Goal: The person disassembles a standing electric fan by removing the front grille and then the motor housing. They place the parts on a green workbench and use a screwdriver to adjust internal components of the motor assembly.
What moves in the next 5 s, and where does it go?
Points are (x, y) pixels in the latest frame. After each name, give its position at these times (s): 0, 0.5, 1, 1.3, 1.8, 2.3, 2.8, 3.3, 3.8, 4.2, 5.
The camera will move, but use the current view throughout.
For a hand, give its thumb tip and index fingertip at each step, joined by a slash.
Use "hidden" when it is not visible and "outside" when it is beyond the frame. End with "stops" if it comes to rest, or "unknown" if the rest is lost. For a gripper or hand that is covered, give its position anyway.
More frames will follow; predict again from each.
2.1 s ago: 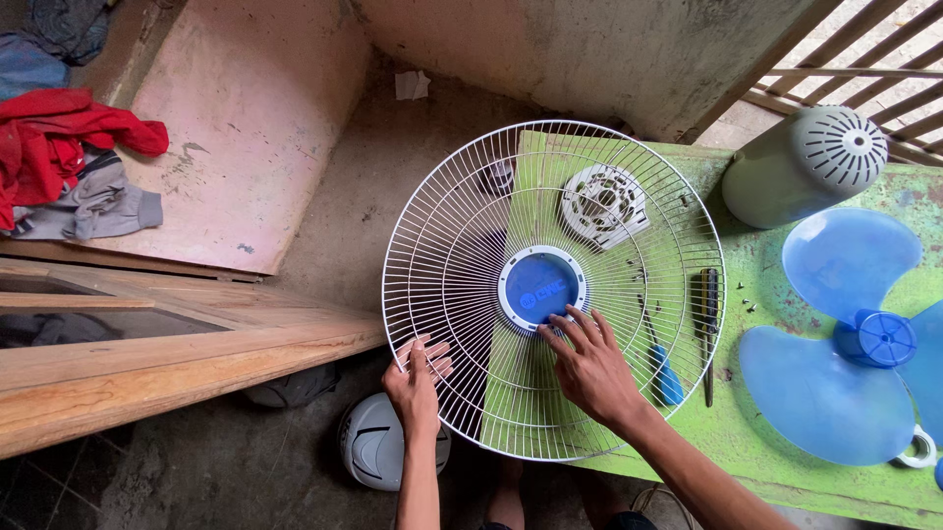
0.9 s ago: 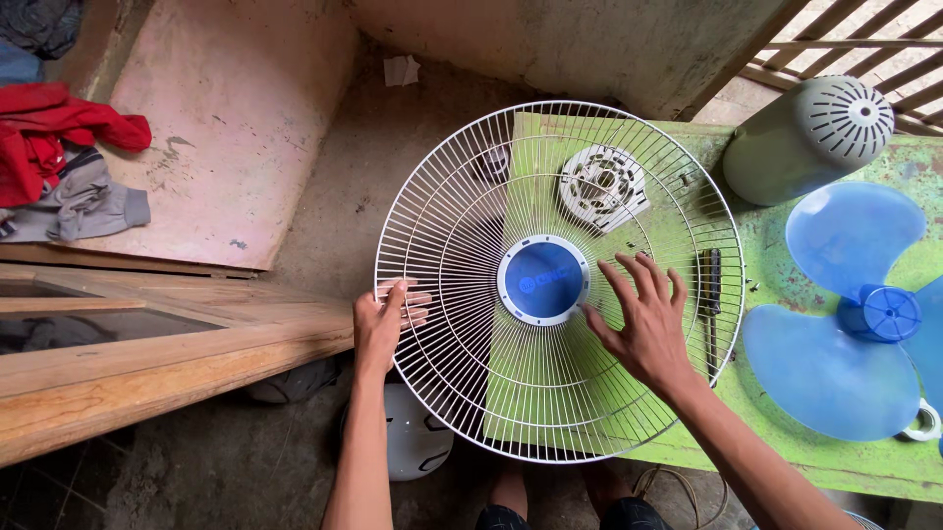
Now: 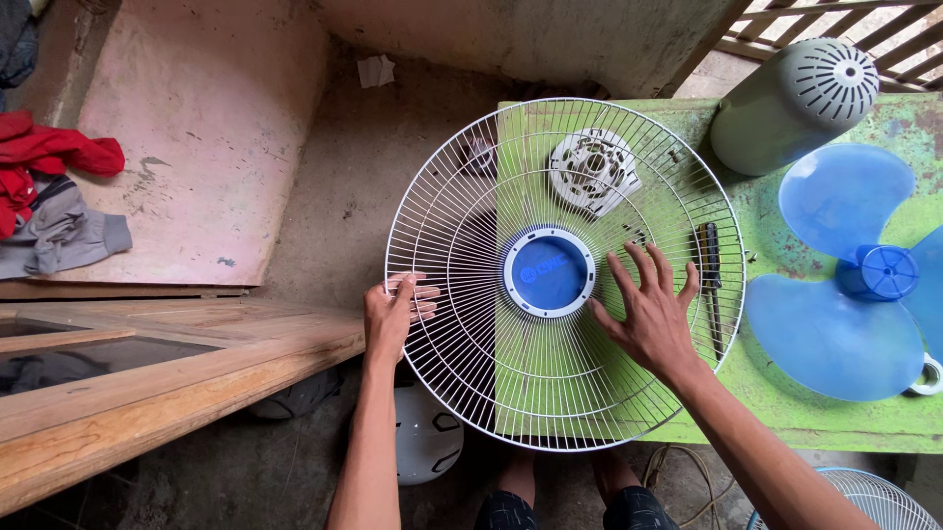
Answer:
white wire fan grille with blue hub: (550, 272) (548, 269) (547, 270) (547, 270) (542, 263) (542, 264) (537, 263) (550, 264) (551, 265) (549, 253) outside
left hand: (410, 275)/(424, 275) (409, 278)/(423, 278) (410, 282)/(420, 279) (410, 284)/(424, 284) (406, 287)/(419, 285) (411, 305)/(424, 300) (356, 328)/(435, 298) (415, 279)/(484, 271) (420, 255)/(489, 265) (392, 253)/(483, 257) outside
right hand: (591, 308)/(613, 255) (592, 302)/(611, 248) (594, 306)/(608, 248) (595, 304)/(607, 247) (591, 295)/(602, 236) (587, 288)/(594, 230) (490, 308)/(506, 241) (502, 311)/(515, 241) (499, 310)/(518, 245) (484, 313)/(505, 235) outside

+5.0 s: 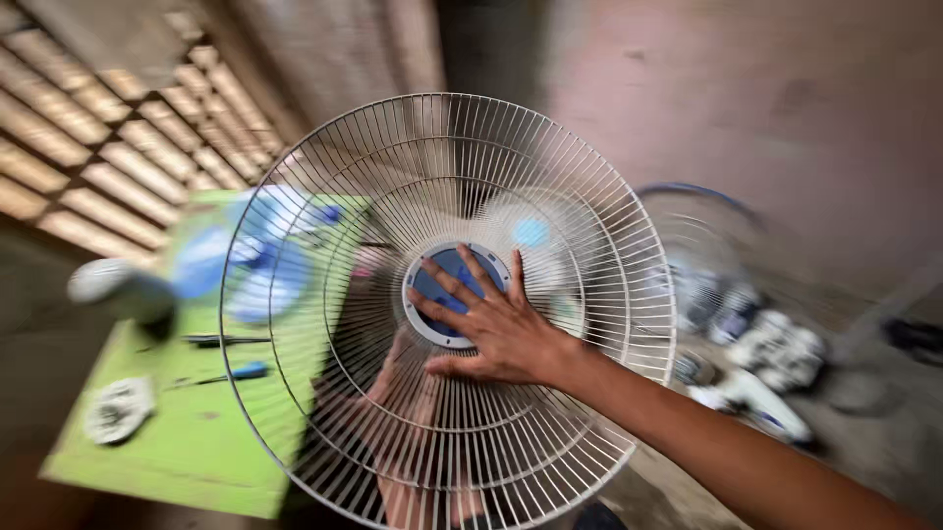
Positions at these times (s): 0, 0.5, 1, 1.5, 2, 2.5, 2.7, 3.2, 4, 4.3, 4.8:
white wire fan grille with blue hub: (457, 297) (655, 322) (599, 326) (636, 369) (691, 488) (730, 527) outside outside (565, 477) stops
left hand: (314, 396)/(410, 346) (562, 348)/(624, 331) (582, 354)/(631, 338) (592, 380)/(654, 370) (612, 432)/(672, 451) (639, 467)/(680, 500) (660, 507)/outside (654, 453)/(692, 503) (648, 527)/outside (781, 529)/outside outside
right hand: (434, 376)/(413, 297) (679, 386)/(677, 305) (645, 407)/(628, 322) (657, 427)/(654, 357) (668, 490)/(681, 437) (694, 506)/(742, 470) outside/(744, 511) (687, 513)/(730, 494) outside outside outside

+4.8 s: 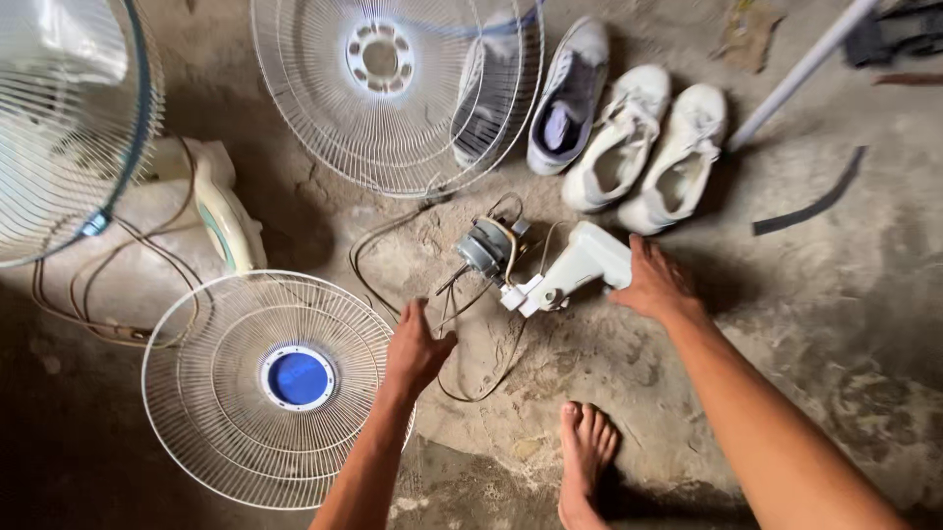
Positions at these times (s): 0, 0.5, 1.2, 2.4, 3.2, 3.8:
white fan body with motor and cord: (585, 261) (605, 262) (807, 446) hidden hidden hidden
left hand: (452, 335)/(420, 299) (488, 343)/(479, 352) (584, 339)/(571, 350) unknown
right hand: (610, 299)/(636, 232) (631, 313)/(654, 286) (727, 356)/(765, 323) outside unknown

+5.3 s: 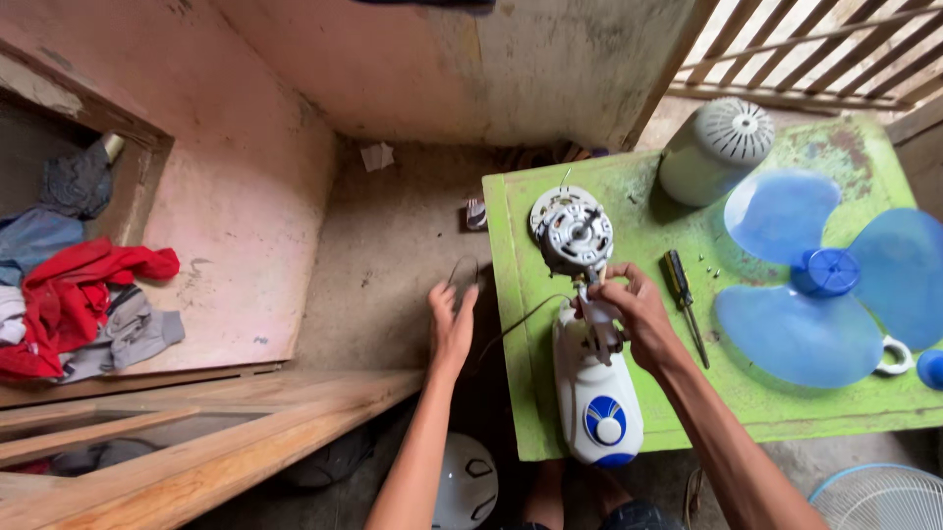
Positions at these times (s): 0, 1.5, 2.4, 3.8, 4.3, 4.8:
white fan body with motor and cord: (592, 342) hidden (668, 443) (567, 380) (565, 376) (563, 373)

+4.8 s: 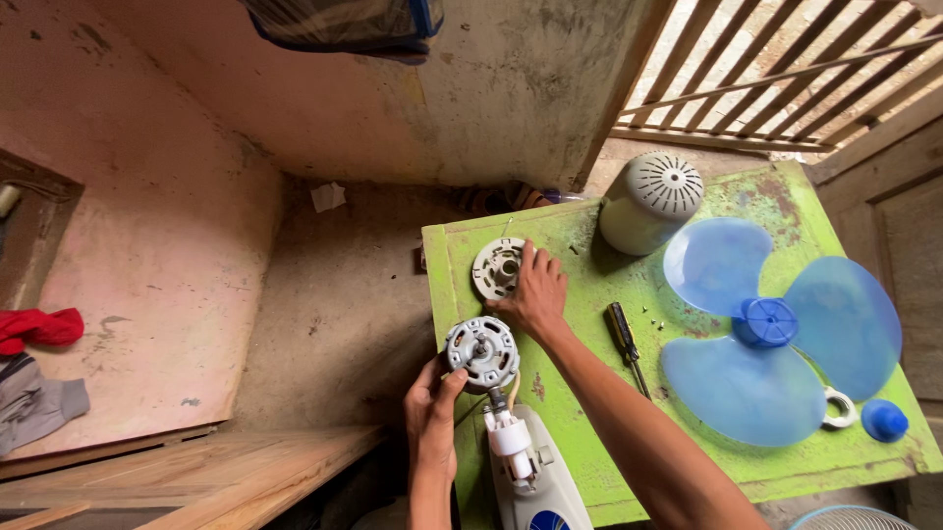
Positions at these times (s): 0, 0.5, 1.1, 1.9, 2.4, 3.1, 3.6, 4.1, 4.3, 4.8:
white fan body with motor and cord: (511, 439) (513, 441) (521, 455) (521, 464) (516, 468) (515, 478) (508, 484) (518, 485) stops
round white slotted motor cover plate: (507, 269) (568, 281) (454, 352) (453, 365) (447, 366) (451, 365) (442, 374) (440, 386) (443, 388) (451, 396)
left hand: (461, 371)/(462, 347) (466, 372)/(463, 349) (458, 367)/(461, 351) (466, 373)/(467, 350) (450, 389)/(460, 353) (442, 369)/(456, 355) (441, 371)/(455, 349) (432, 382)/(446, 368) stops
right hand: (489, 307)/(531, 236) (533, 316)/(620, 249) (445, 397)/(529, 300) (452, 404)/(524, 300) (447, 407)/(512, 310) (447, 407)/(522, 311) (445, 417)/(521, 324) (464, 433)/(522, 344) (472, 435)/(524, 342) (484, 447)/(537, 349)

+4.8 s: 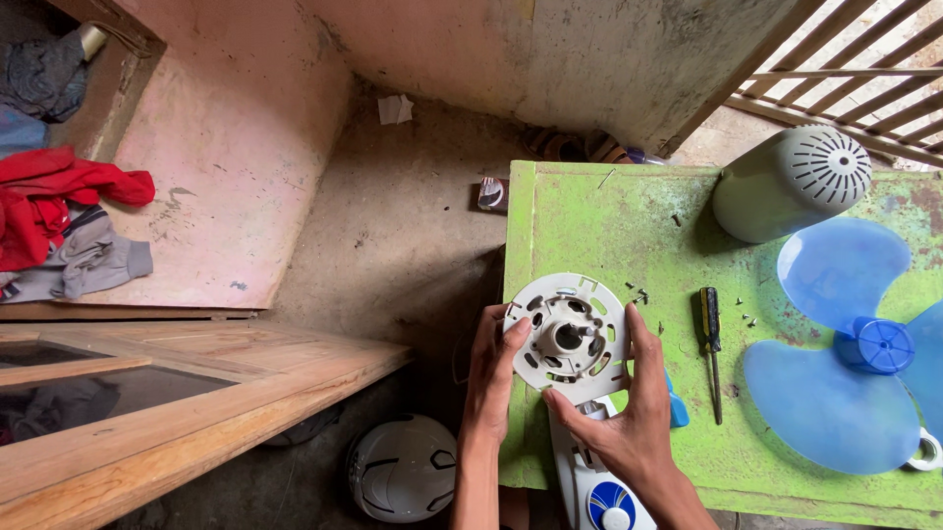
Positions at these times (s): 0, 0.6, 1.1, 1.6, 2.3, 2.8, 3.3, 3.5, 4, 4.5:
right hand: (552, 395)/(635, 308) (548, 389)/(627, 317) (559, 382)/(633, 311) (561, 378)/(628, 311) (567, 376)/(621, 313) (565, 376)/(620, 310) (563, 378)/(622, 312) (563, 377)/(621, 310) (566, 374)/(625, 310) (560, 386)/(626, 311)

